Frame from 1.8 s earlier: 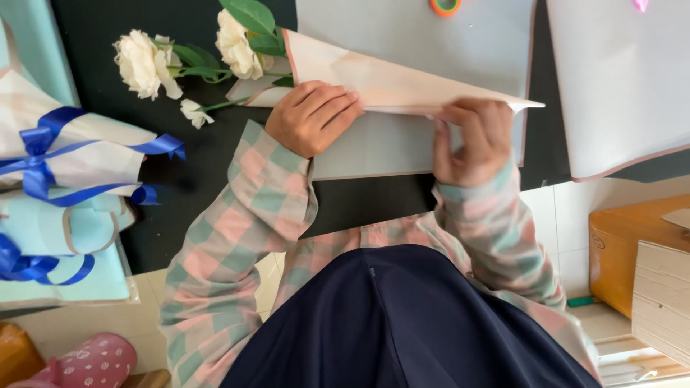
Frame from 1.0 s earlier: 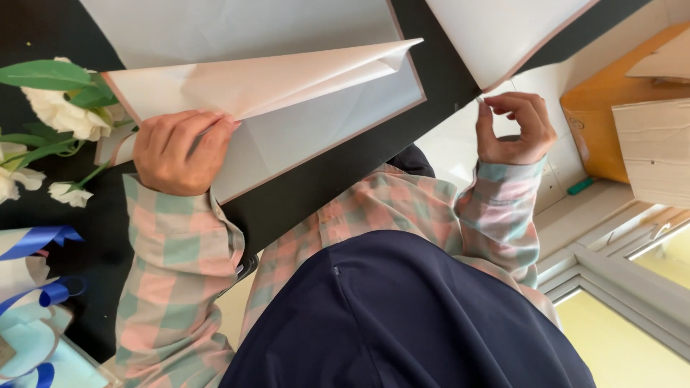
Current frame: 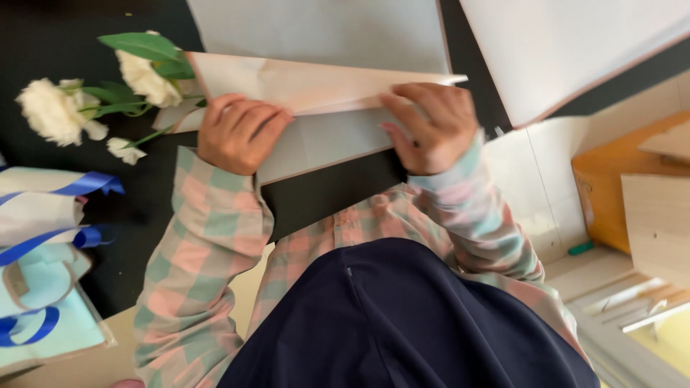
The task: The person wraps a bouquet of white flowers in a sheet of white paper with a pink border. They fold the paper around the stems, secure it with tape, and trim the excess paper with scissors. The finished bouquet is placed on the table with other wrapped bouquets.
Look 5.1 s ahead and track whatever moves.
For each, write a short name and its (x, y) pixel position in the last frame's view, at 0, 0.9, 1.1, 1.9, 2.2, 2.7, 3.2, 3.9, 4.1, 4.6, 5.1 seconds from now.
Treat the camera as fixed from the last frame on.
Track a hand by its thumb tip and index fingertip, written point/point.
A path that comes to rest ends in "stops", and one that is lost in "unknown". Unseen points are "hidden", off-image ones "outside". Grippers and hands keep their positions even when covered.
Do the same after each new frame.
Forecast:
white flower sprig with green leaves: (138, 95) (123, 88) (117, 95) outside outside outside outside outside outside outside outside
white wrapping paper with pink border: (293, 86) (266, 97) (258, 99) (138, 70) (124, 60) (162, 76) (185, 220) (230, 226) (249, 207) (221, 186) (231, 187)
left hand: (285, 111)/(284, 116) (300, 166)/(295, 140) (257, 112)/(250, 88) (53, 48)/outside (12, 48)/(1, 0) (4, 56)/outside (140, 181)/(217, 141) (165, 189)/(281, 137) (186, 162)/(295, 130) (161, 158)/(244, 81) (160, 150)/(265, 138)
right hand: (387, 121)/(386, 98) (326, 110)/(315, 104) (324, 121)/(309, 108) (253, 118)/(229, 112) (249, 130)/(216, 110) (291, 146)/(273, 86) unknown

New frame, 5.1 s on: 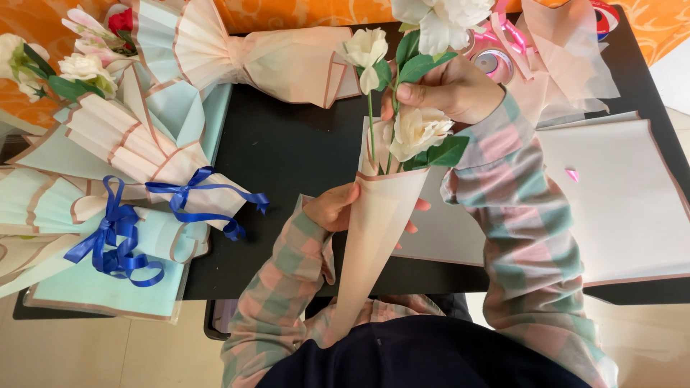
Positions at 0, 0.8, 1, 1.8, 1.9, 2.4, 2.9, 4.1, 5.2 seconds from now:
white flower sprig with green leaves: (412, 108) (380, 82) (337, 56) (296, 50) (293, 56) (310, 155) (307, 167) (311, 173) (311, 173)
white wrapping paper with pink border: (375, 221) (371, 203) (353, 174) (336, 140) (340, 145) (379, 195) (378, 203) (397, 191) (412, 188)
left hand: (358, 187)/(404, 204) (349, 158)/(405, 153) (320, 128)/(372, 117) (299, 103)/(336, 87) (301, 110)/(337, 96) (344, 184)/(357, 191) (340, 194)/(348, 197) (373, 236)/(373, 234) (379, 225)/(373, 223)
right hand: (395, 92)/(386, 114) (421, 27)/(398, 28) (429, 99)/(397, 88) (352, 238)/(363, 197) (368, 233)/(382, 187) (445, 235)/(430, 220) (422, 234)/(421, 218) (460, 193)/(466, 179) (431, 245)/(433, 245)

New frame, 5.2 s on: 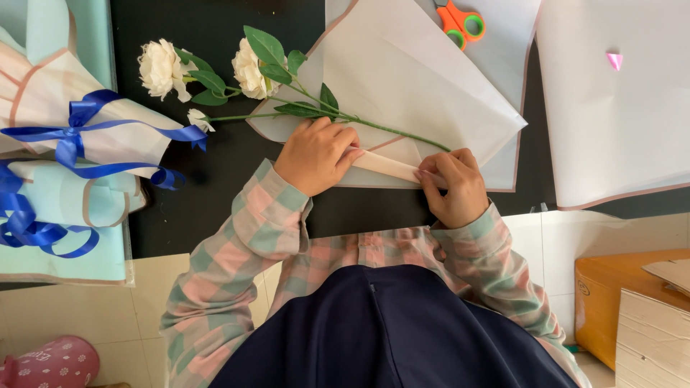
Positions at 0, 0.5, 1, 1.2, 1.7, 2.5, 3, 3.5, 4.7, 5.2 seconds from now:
white wrapping paper with pink border: (399, 97) (395, 89) (405, 85) (405, 84) (406, 87) (406, 83) (407, 83) (405, 84) (389, 95) (386, 91)
left hand: (357, 151)/(350, 149) (364, 153)/(364, 160) (362, 151)/(364, 150) (361, 145)/(362, 148) (368, 155)/(368, 150) (378, 136)/(366, 143) (379, 130)/(372, 138) (377, 129)/(371, 137) (375, 157)/(365, 148) (375, 157)/(366, 147)
right hand: (421, 171)/(424, 170) (433, 153)/(431, 143) (430, 141)/(428, 143) (430, 141)/(428, 144) (434, 147)/(427, 149) (424, 155)/(425, 155) (430, 149)/(430, 150) (425, 158)/(425, 151) (439, 38)/(433, 36) (424, 31)/(426, 20)

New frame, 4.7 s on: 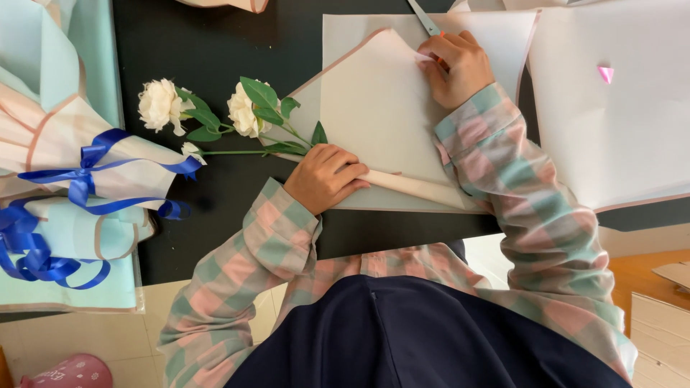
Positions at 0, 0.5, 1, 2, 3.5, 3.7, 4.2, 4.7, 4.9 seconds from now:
white wrapping paper with pink border: (383, 119) (379, 116) (377, 123) (375, 127) (372, 134) stops
right hand: (429, 61)/(423, 60) (413, 57)/(414, 46) (415, 53)/(399, 55) (420, 62)/(405, 72) (380, 90)/(381, 73) (392, 90)/(379, 73) (397, 96)/(399, 76) (391, 90)/(394, 73) (389, 87)/(395, 75)

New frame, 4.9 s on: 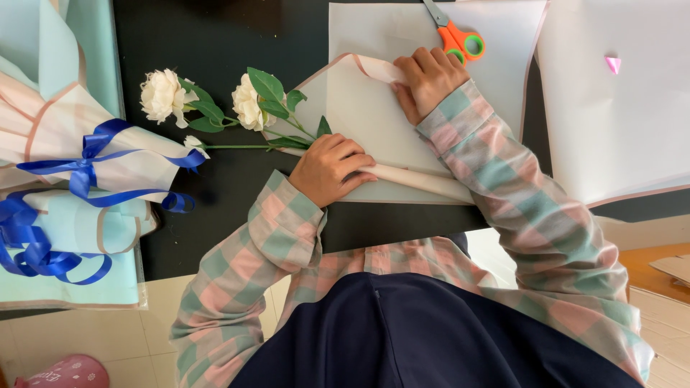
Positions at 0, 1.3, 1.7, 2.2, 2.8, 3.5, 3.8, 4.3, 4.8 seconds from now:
right hand: (395, 80)/(401, 68) (401, 72)/(402, 65) (428, 45)/(396, 28) (395, 62)/(397, 49) (420, 48)/(405, 38) (393, 76)/(395, 70) (393, 73)/(394, 72) (409, 60)/(403, 35) (399, 58)/(402, 66)

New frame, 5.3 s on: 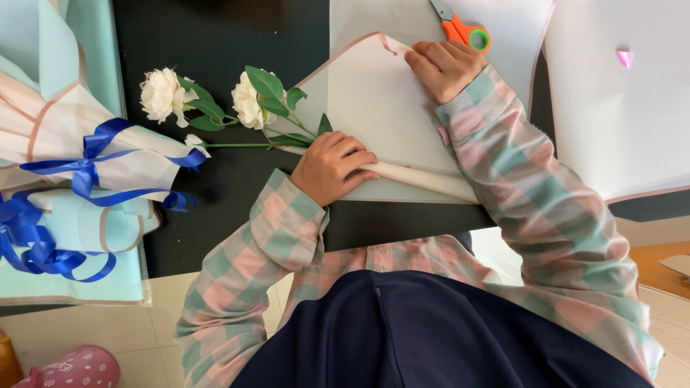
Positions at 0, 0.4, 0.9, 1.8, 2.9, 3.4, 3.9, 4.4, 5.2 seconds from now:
white wrapping paper with pink border: (385, 116) (382, 120) (381, 119) (380, 122) (380, 125) (378, 125) (378, 125) stops
right hand: (430, 48)/(412, 54) (428, 57)/(405, 67) (401, 65)/(396, 66) (415, 69)/(395, 64) (427, 86)/(393, 67) (438, 96)/(418, 90) (426, 97)/(399, 88) (414, 92)/(399, 80) (395, 125)/(395, 110)

